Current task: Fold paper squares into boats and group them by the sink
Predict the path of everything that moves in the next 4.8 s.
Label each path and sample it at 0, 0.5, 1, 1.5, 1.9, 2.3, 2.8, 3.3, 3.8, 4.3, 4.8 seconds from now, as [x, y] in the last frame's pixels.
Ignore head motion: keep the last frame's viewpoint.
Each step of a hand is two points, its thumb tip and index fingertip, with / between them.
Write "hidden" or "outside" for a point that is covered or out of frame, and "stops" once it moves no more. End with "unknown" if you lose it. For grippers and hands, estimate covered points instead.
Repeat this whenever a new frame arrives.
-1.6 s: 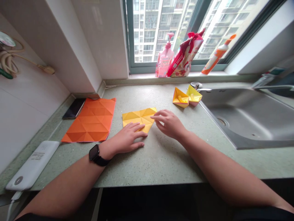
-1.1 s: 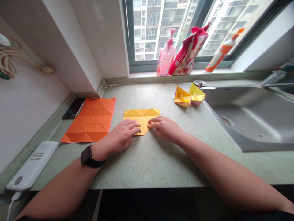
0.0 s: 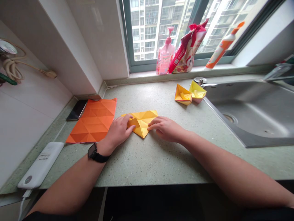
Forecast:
left hand: [133, 126]/[133, 119] [137, 132]/[138, 131] [140, 134]/[145, 130] [140, 140]/[145, 139] [132, 130]/[134, 131] [129, 127]/[129, 128] [141, 139]/[143, 141] [130, 127]/[130, 130] [142, 133]/[145, 131] [146, 139]/[148, 136] [134, 128]/[139, 127]
right hand: [156, 130]/[147, 133] [154, 131]/[147, 132] [148, 134]/[144, 131] [147, 134]/[145, 132] [148, 134]/[145, 131] [149, 131]/[144, 131] [150, 130]/[144, 130] [150, 130]/[144, 130] [149, 131]/[144, 131] [151, 129]/[147, 124] [151, 130]/[149, 131]

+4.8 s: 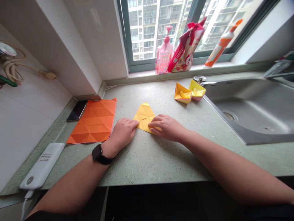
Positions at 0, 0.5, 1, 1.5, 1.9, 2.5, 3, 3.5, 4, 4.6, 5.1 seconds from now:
yellow origami paper: [146, 118] [147, 128] [146, 127] [146, 128] [146, 128] [146, 126] [146, 124] [148, 124] [149, 124] [146, 124] [144, 126]
left hand: [134, 127]/[140, 126] [141, 130]/[145, 125] [142, 131]/[146, 128] [138, 131]/[140, 133] [136, 126]/[139, 125] [133, 124]/[139, 121] [143, 134]/[150, 130] [144, 135]/[149, 132] [144, 135]/[149, 131] [143, 134]/[145, 132] [131, 132]/[129, 134]
right hand: [151, 129]/[149, 130] [161, 124]/[148, 123] [154, 128]/[148, 129] [153, 130]/[153, 133] [155, 125]/[149, 122] [155, 122]/[150, 119] [152, 132]/[150, 132] [163, 129]/[164, 134] [170, 118]/[172, 123] [152, 131]/[147, 131] [154, 131]/[147, 130]

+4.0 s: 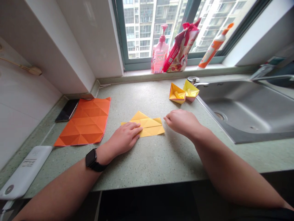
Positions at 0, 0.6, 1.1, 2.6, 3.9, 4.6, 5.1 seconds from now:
yellow origami paper: [143, 125] [141, 124] [138, 126] [138, 126] [132, 120] [138, 120] [140, 124]
left hand: [138, 136]/[143, 132] [137, 135]/[140, 133] [125, 133]/[123, 135] [123, 135]/[128, 137] [138, 141]/[137, 125] [131, 136]/[137, 138] [127, 134]/[134, 131]
right hand: [164, 118]/[166, 124] [147, 131]/[142, 131] [148, 132]/[142, 131] [148, 131]/[144, 132] [145, 133]/[135, 127] [155, 126]/[141, 120] [151, 130]/[144, 130]

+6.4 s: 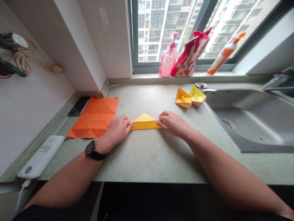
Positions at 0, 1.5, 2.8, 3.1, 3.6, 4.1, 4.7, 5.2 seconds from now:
yellow origami paper: [145, 123] [145, 120] [143, 121] [141, 121] [139, 121] [135, 122] [136, 123] [137, 123]
left hand: [132, 126]/[129, 129] [139, 131]/[145, 130] [121, 122]/[122, 124] [121, 122]/[129, 121] [132, 129]/[132, 132] [143, 134]/[144, 133] [143, 137]/[148, 135] [145, 141]/[151, 133]
right hand: [158, 123]/[159, 126] [150, 131]/[146, 131] [165, 117]/[166, 122] [152, 130]/[150, 131] [151, 128]/[145, 123] [150, 131]/[149, 132] [155, 130]/[153, 132] [154, 127]/[155, 129]

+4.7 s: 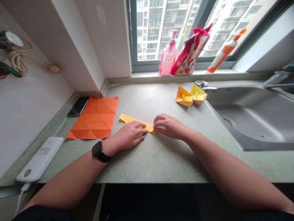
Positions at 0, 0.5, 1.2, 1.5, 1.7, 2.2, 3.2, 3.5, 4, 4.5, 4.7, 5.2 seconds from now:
yellow origami paper: [137, 123] [138, 123] [138, 123] [138, 123] [138, 123] [140, 124] [144, 120] [145, 121] [142, 120] stops
left hand: [144, 137]/[149, 135] [146, 140]/[152, 133] [147, 141]/[151, 137] [146, 140]/[150, 137] [146, 140]/[150, 137] [149, 141]/[153, 132] [132, 124]/[130, 128] [141, 130]/[140, 133] [141, 129]/[141, 129] [140, 132]/[141, 129] [139, 134]/[141, 129] [140, 136]/[141, 130]
right hand: [156, 129]/[154, 132] [155, 126]/[156, 128] [150, 130]/[149, 121] [150, 130]/[150, 118] [154, 129]/[154, 116] [155, 125]/[152, 126] [152, 129]/[147, 128] [151, 134]/[147, 135] [150, 134]/[144, 131] [148, 138]/[142, 134] [148, 139]/[142, 135] [146, 139]/[140, 137]

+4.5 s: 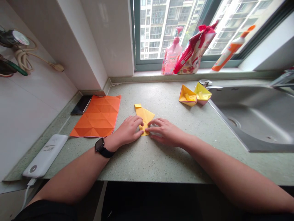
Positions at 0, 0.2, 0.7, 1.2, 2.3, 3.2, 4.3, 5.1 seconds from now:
yellow origami paper: [145, 118] [145, 118] [145, 117] [146, 118] [150, 119] [152, 108] [148, 117] [137, 118]
left hand: [142, 131]/[143, 128] [142, 133]/[143, 128] [142, 135]/[143, 129] [142, 135]/[144, 129] [146, 138]/[144, 128] [135, 113]/[131, 118] [136, 129]/[141, 129] [145, 130]/[147, 129]
right hand: [151, 137]/[145, 133] [150, 138]/[144, 134] [148, 138]/[142, 136] [153, 129]/[149, 126] [160, 113]/[157, 113] [164, 110]/[163, 110] [155, 126]/[150, 122] [151, 130]/[151, 131]

